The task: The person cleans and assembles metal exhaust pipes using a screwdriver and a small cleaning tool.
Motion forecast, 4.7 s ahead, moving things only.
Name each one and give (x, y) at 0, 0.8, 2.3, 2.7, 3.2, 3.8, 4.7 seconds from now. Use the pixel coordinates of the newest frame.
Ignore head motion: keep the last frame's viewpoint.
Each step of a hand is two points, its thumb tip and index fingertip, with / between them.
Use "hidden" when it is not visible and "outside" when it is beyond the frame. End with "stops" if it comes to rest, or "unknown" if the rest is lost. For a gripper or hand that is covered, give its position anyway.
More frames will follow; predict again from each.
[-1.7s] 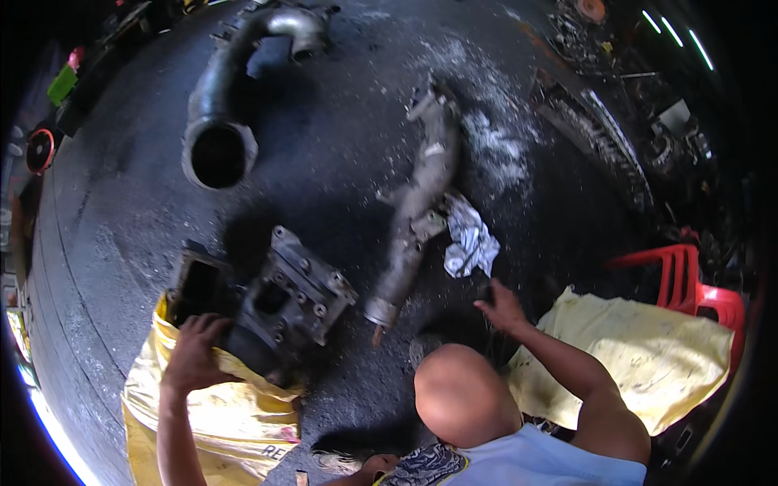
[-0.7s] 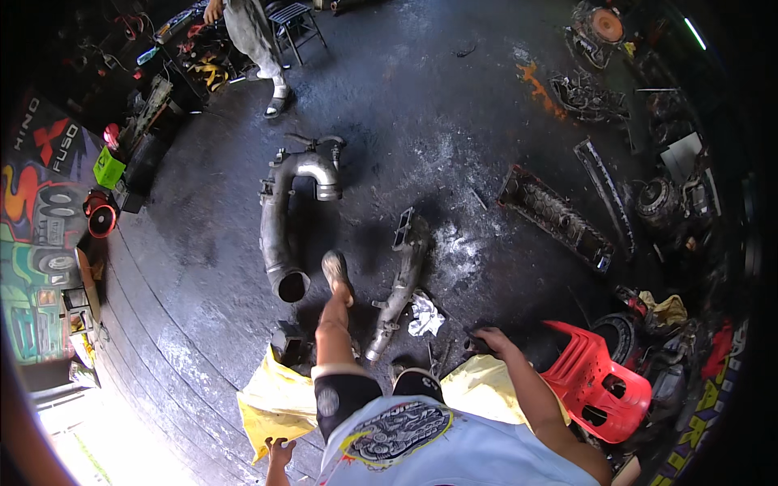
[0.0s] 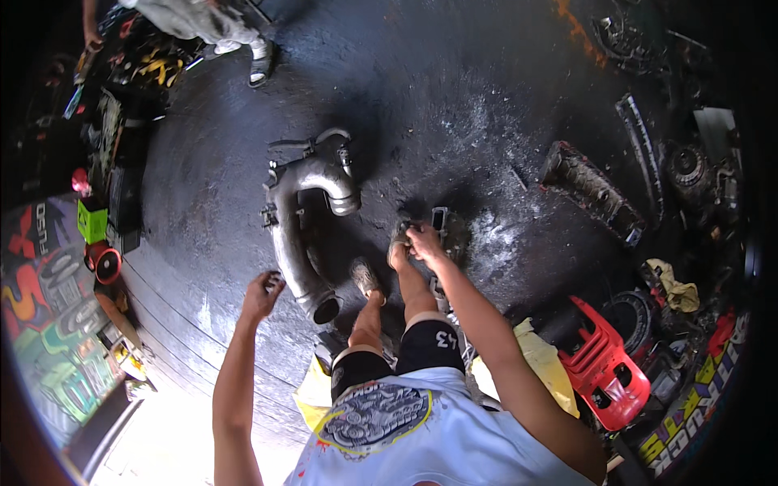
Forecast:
large U-shaped metal pipe with clamped rubber coupling: (287, 188) (298, 185) (288, 198) (292, 206) (292, 202) (285, 193) (285, 190)
black-handled screwdriver: (411, 227) (381, 228) (370, 187) (357, 163) (377, 90) (354, 101) (344, 136)
left hand: (282, 284)/(278, 273) (323, 194)/(302, 161) (308, 276)/(297, 272) (349, 226)/(352, 233) (359, 207)/(365, 204) (343, 196)/(356, 198) (297, 199)/(298, 196)
right hand: (406, 229)/(404, 228) (377, 228)/(380, 228) (378, 193)/(380, 183) (369, 160)/(367, 152) (393, 84)/(385, 81) (369, 96)/(362, 93) (355, 127)/(349, 124)

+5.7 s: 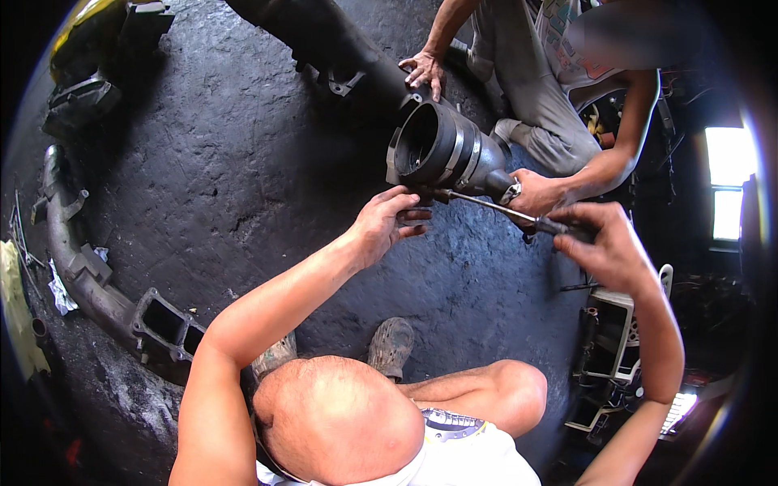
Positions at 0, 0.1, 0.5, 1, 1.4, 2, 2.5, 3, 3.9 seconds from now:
large U-shaped metal pipe with clamped rubber coupling: (389, 97) (388, 97) (383, 93) (381, 94) (378, 85) hidden hidden hidden (387, 100)
black-handled screwdriver: (517, 215) (516, 204) (499, 198) (497, 178) (574, 187) (523, 127) (547, 116) (566, 160) (550, 259)
left hand: (416, 195)/(421, 193) (412, 191)/(419, 189) (412, 190)/(420, 191) (399, 197)/(402, 187) (440, 119)/(419, 98) unknown
right hand: (558, 243)/(554, 218) (561, 221)/(555, 214) (565, 216)/(553, 197) (596, 137)/(571, 115) (568, 122)/(553, 150) (531, 169)/(496, 136) (548, 114)/(567, 97) (588, 189)/(571, 148) (577, 268)/(567, 272)

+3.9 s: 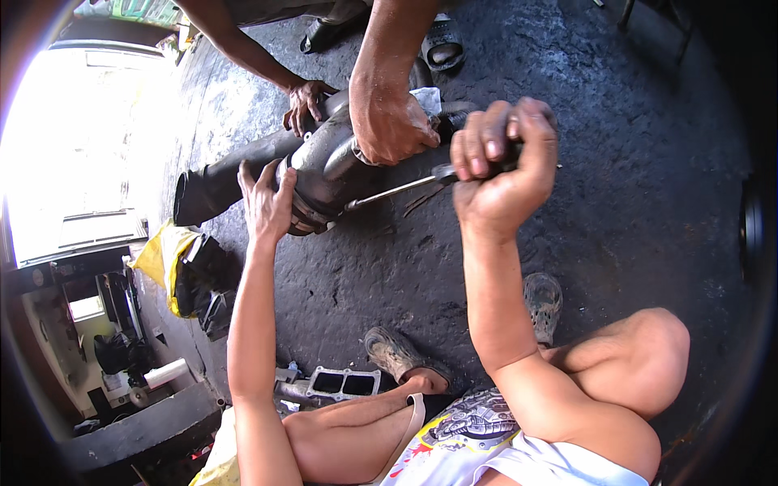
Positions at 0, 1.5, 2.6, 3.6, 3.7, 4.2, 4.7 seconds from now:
large U-shaped metal pipe with clamped rubber coupling: (310, 152) (328, 165) (322, 148) (318, 153) (315, 155) (325, 153) (315, 156)
black-handled screwdriver: (425, 181) (442, 177) (452, 130) (453, 135) (347, 196) (401, 196) (367, 218)
left hand: (292, 170)/(274, 159) (362, 159)/(337, 108) (263, 188)/(287, 175) (262, 188)/(289, 179) (256, 192)/(282, 181) (260, 188)/(290, 182) (245, 196)/(277, 181)
right hand: (534, 103)/(517, 134) (563, 140)/(546, 179) (635, 126)/(614, 153) (569, 140)/(548, 168) (435, 140)/(431, 170) (515, 187)/(514, 209) (460, 194)/(464, 194)

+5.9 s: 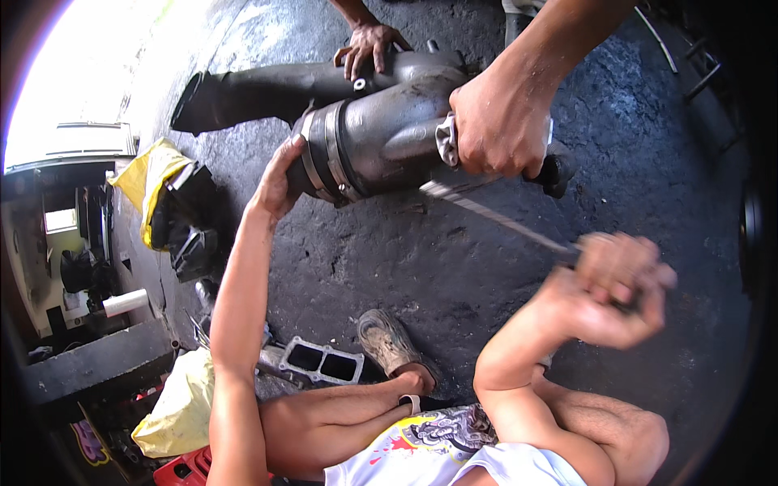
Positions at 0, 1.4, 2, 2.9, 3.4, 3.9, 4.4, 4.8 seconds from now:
large U-shaped metal pipe with clamped rubber coupling: (374, 107) (386, 103) (395, 93) (362, 91) stops
black-handled screwdriver: (541, 239) (647, 185) (467, 110) (333, 233) (319, 234) (308, 235) stops
left hand: (296, 133)/(321, 130) (311, 157)/(327, 122) (336, 174)/(341, 127) (268, 321)/(251, 311) (247, 345)/(249, 347) (242, 345)/(245, 352) (246, 354)/(251, 359) (249, 349)/(255, 357)
right hand: (655, 286)/(641, 294) (734, 303)/(703, 314) (644, 132)/(620, 141) (325, 243)/(328, 236) (289, 241)/(274, 233) (287, 248)/(274, 233) (286, 252)/(275, 236) unknown

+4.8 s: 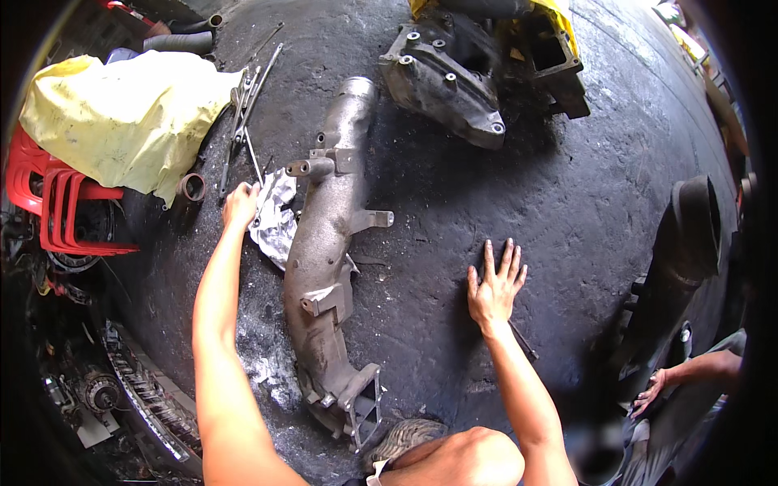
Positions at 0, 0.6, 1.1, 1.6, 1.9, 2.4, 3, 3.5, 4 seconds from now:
long screwdriver with orange and black handle: (247, 137) (237, 181) (254, 352) (141, 356) (562, 481) outside outside outside outside
left hand: (258, 186)/(248, 193) (245, 246)/(235, 243) (250, 416)/(249, 417) (120, 371)/(119, 352) unknown

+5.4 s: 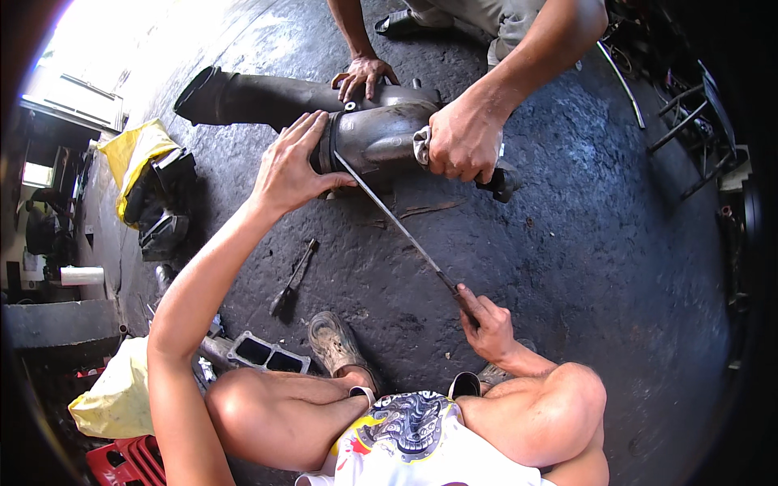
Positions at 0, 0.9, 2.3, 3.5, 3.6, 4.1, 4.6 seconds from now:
large U-shaped metal pipe with clamped rubber coupling: (353, 119) (354, 118) (366, 123) (378, 128) (365, 131) (369, 120) (380, 124)
long screwdriver with orange and black handle: (425, 258) (454, 237) (462, 206) (466, 84) (421, 60) (429, 159) (391, 32)
left hand: (349, 183)/(322, 112) (349, 165)/(323, 110) (351, 143)/(322, 117) (363, 119)/(334, 117) (337, 117)/(321, 120) (364, 132)/(330, 112) (368, 111)/(332, 119)
right hand: (465, 314)/(461, 284) (504, 288)/(497, 253) (537, 291)/(509, 211) (579, 110)/(543, 52) (530, 98)/(490, 48) (532, 227)/(476, 162) (545, 41)/(473, 27)

